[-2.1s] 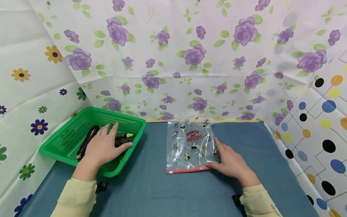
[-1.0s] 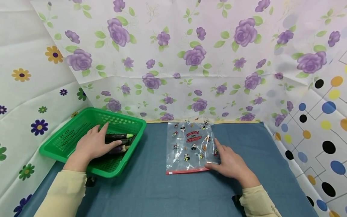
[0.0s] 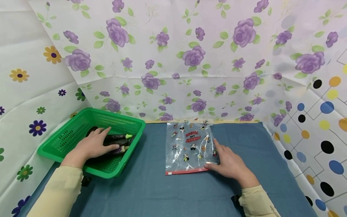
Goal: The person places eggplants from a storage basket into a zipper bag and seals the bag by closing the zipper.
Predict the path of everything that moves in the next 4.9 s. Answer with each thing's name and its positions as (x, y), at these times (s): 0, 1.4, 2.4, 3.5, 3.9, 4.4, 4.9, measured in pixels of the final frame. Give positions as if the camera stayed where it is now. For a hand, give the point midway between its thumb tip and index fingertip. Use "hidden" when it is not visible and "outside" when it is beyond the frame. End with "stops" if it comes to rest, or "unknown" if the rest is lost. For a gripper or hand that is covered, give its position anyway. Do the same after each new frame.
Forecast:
left hand: (115, 136) (112, 139) (107, 140) (106, 139) (106, 139) (107, 138) (109, 137)

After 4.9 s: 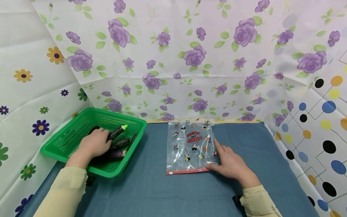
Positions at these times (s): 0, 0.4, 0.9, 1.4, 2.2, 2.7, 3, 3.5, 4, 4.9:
dark green cucumber with a light green tip: (112, 136) (116, 134) (120, 133) (125, 132) (129, 130) (131, 129) (133, 128) (136, 127) (141, 126) (151, 130)
left hand: (111, 137) (115, 135) (120, 134) (125, 132) (129, 130) (131, 130) (133, 128) (137, 128) (141, 127) (150, 131)

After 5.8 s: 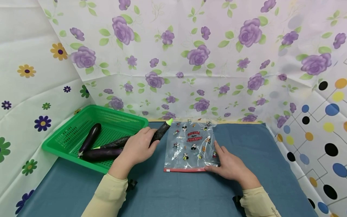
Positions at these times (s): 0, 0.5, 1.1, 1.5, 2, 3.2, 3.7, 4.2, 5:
right hand: (207, 152) (207, 151) (207, 157) (207, 156) (207, 155) (206, 151) (208, 152) (210, 158) (211, 159)

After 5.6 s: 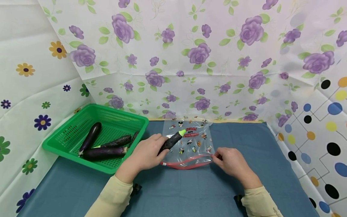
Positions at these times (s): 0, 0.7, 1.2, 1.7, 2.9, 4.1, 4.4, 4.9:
dark green cucumber with a light green tip: (169, 143) (178, 154) (181, 160) (183, 165) (182, 167) (179, 164) stops
left hand: (167, 144) (177, 154) (180, 160) (181, 165) (180, 169) (176, 165) stops

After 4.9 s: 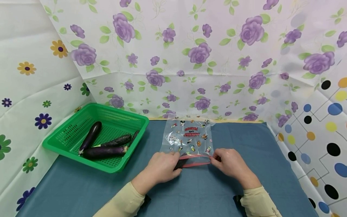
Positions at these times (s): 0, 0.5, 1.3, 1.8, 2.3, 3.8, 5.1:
dark green cucumber with a light green tip: (179, 165) (180, 164) (178, 161) (178, 160) (180, 160) (177, 157) (176, 158)

